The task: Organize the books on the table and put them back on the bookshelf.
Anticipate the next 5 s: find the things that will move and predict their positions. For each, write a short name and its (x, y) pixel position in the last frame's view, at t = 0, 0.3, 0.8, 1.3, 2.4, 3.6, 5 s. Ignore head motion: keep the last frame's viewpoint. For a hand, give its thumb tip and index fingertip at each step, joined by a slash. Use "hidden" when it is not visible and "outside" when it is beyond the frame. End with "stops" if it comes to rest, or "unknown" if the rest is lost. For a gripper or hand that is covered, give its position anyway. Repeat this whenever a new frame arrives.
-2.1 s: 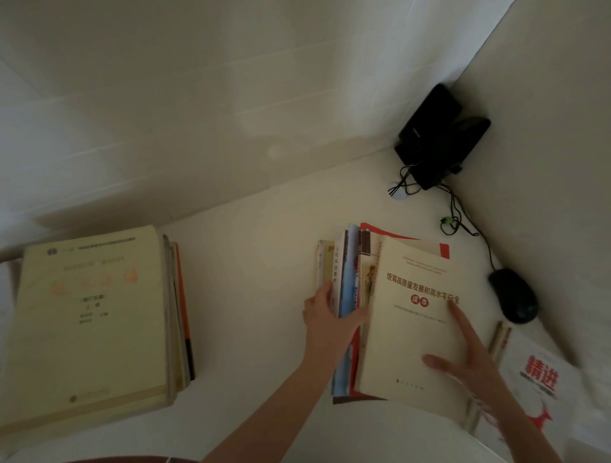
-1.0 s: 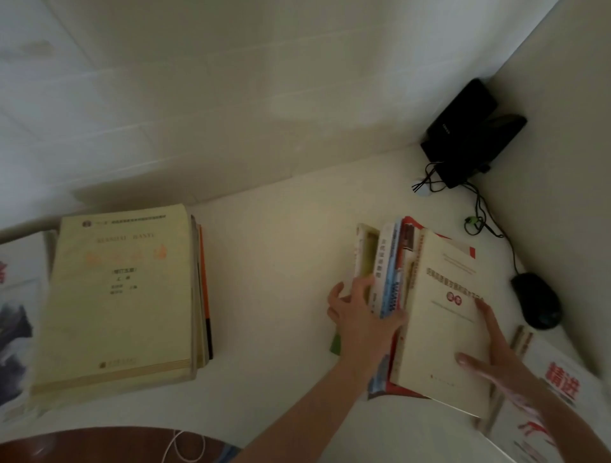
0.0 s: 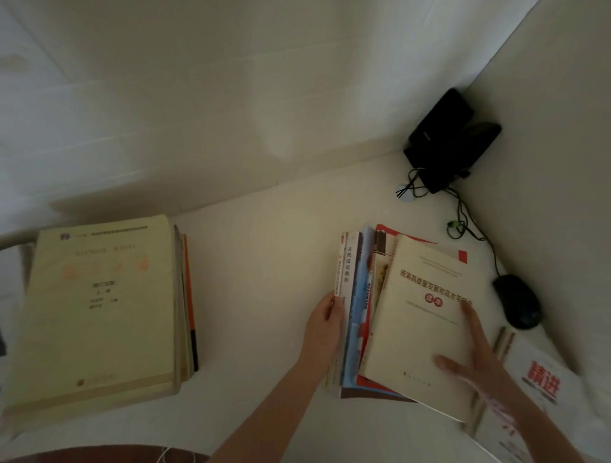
cream book with red title: (425, 325) (413, 319) (385, 318) (294, 303) (304, 298) hidden hidden
cream and green book: (357, 316) (357, 316) (357, 316) (357, 316) (416, 279) (319, 298) (311, 300)
white book with yellow figures and brown corners: (380, 267) (365, 262) (334, 261) (243, 254) (254, 247) hidden hidden
stack of books with red cover on top: (356, 310) (349, 300) (329, 295) (241, 283) (249, 290) (233, 266) (233, 266)
left hand: (342, 297)/(353, 298) (378, 299)/(346, 294) (361, 313)/(328, 294) (272, 301)/(255, 290) (274, 272)/(251, 240) (257, 274)/(237, 253) (252, 273)/(251, 272)
right hand: (438, 375)/(457, 299) (419, 370)/(462, 295) (392, 364)/(439, 295) (395, 315)/(423, 320) (479, 267)/(473, 262) (341, 297)/(353, 274) (329, 294)/(354, 267)

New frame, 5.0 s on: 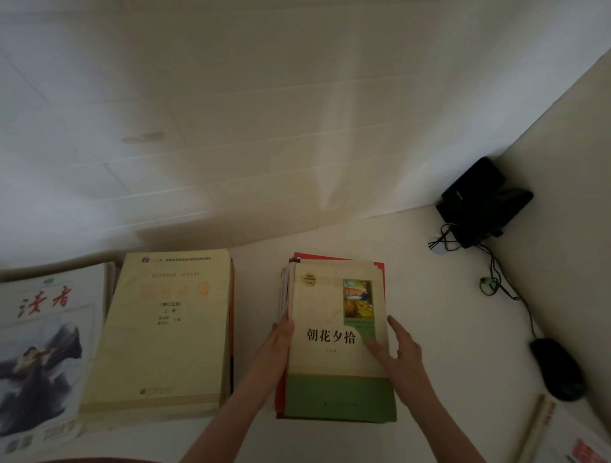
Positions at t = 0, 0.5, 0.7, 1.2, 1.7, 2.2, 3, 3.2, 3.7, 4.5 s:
cream and green book: (339, 341) (338, 342) (339, 343) (343, 342) (349, 348) (349, 349) (356, 311) (355, 312) (214, 308) (163, 339)
left hand: (299, 309)/(291, 307) (297, 324)/(299, 309) (305, 332)/(296, 308) (308, 340)/(293, 310) (327, 345)/(301, 323) (314, 333)/(279, 300) (320, 309)/(299, 276) (315, 311)/(300, 290) (182, 268)/(171, 252) (122, 301)/(103, 276)
right hand: (364, 337)/(388, 313) (351, 345)/(385, 310) (350, 340)/(381, 315) (357, 349)/(375, 326) (363, 352)/(378, 333) (363, 350)/(380, 322) (374, 330)/(380, 303) (368, 336)/(378, 309) (253, 306)/(262, 282) (199, 330)/(227, 294)

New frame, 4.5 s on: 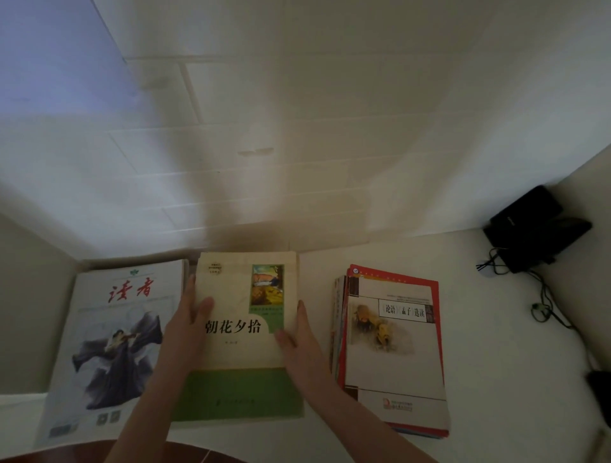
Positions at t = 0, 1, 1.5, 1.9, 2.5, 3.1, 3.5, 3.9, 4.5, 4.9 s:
white book with yellow figures and brown corners: (396, 348) (394, 349) (397, 357) (396, 355) (394, 361) (390, 357) (389, 356) (384, 355) stops
stack of books with red cover on top: (342, 339) (342, 339) (342, 339) (349, 342) (343, 345) (389, 282) stops
left hand: (211, 294)/(193, 270) (378, 354)/(348, 314) (368, 362)/(340, 335) (336, 351)/(330, 367) (329, 340)/(332, 354) (364, 349)/(330, 329) (354, 366)/(332, 331) (376, 323)/(336, 337) (387, 330)/(341, 335) (369, 332)/(334, 333)
right hand: (278, 327)/(298, 296) (410, 364)/(442, 346) (413, 373)/(431, 353) (361, 266)/(363, 257) (345, 272)/(351, 263) (421, 359)/(429, 347) (413, 361)/(423, 346) (404, 353)/(419, 339) (407, 352)/(418, 339) (403, 347)/(421, 338)

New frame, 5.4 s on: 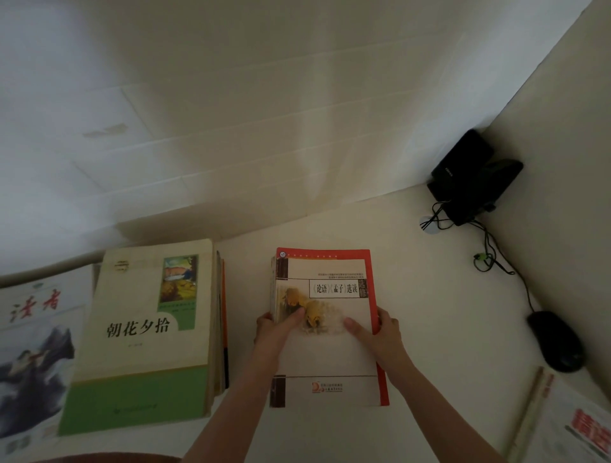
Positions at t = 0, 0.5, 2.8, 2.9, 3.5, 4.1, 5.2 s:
white book with yellow figures and brown corners: (325, 329) (325, 331) (139, 339) stops
stack of books with red cover on top: (325, 254) (325, 254) (325, 254) (325, 254) (329, 325) (296, 322) (296, 322)
bunch of white Reader magazines with dancer cover: (33, 363) (33, 363) (33, 363) (33, 363) (33, 363) (33, 363) (60, 355)
left hand: (304, 310)/(275, 315) (301, 297)/(275, 310) (286, 318)/(262, 308) (288, 311)/(263, 304) (299, 299)/(267, 299) (198, 322)/(208, 296) unknown
right hand: (343, 320)/(367, 307) (344, 320)/(360, 310) (302, 283)/(338, 263) (341, 292)/(386, 284) (338, 315)/(370, 301) (232, 302)/(229, 270) unknown

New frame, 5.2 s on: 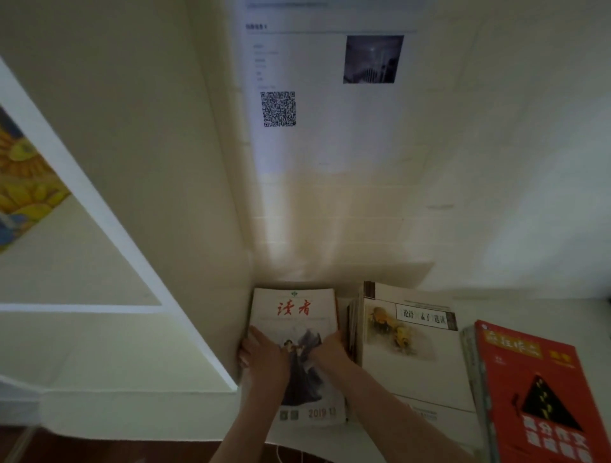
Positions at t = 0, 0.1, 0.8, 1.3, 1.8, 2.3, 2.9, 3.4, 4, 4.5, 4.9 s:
bunch of white Reader magazines with dancer cover: (296, 354) (296, 354) (293, 348) (312, 334) (318, 335) (313, 326) (338, 249) (362, 223) hidden hidden hidden

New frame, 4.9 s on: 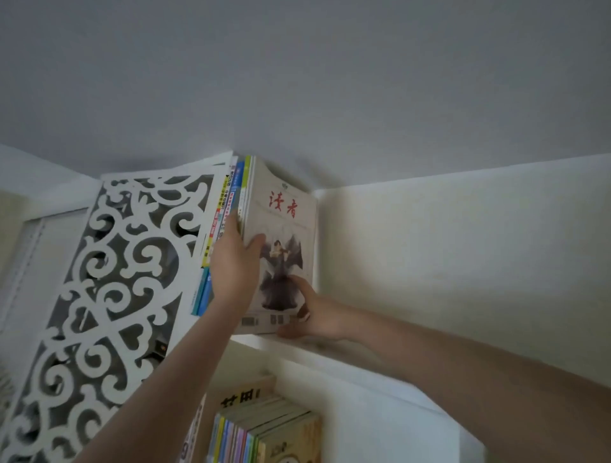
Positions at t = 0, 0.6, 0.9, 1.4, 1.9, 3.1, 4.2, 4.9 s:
left hand: (259, 233)/(241, 212) (263, 278)/(225, 229) (253, 290)/(205, 246) (243, 294)/(213, 245) (262, 288)/(243, 243) unknown
right hand: (279, 331)/(290, 274) (250, 316)/(278, 275) (243, 317)/(276, 275) (256, 295)/(261, 254) (266, 314)/(263, 275) unknown

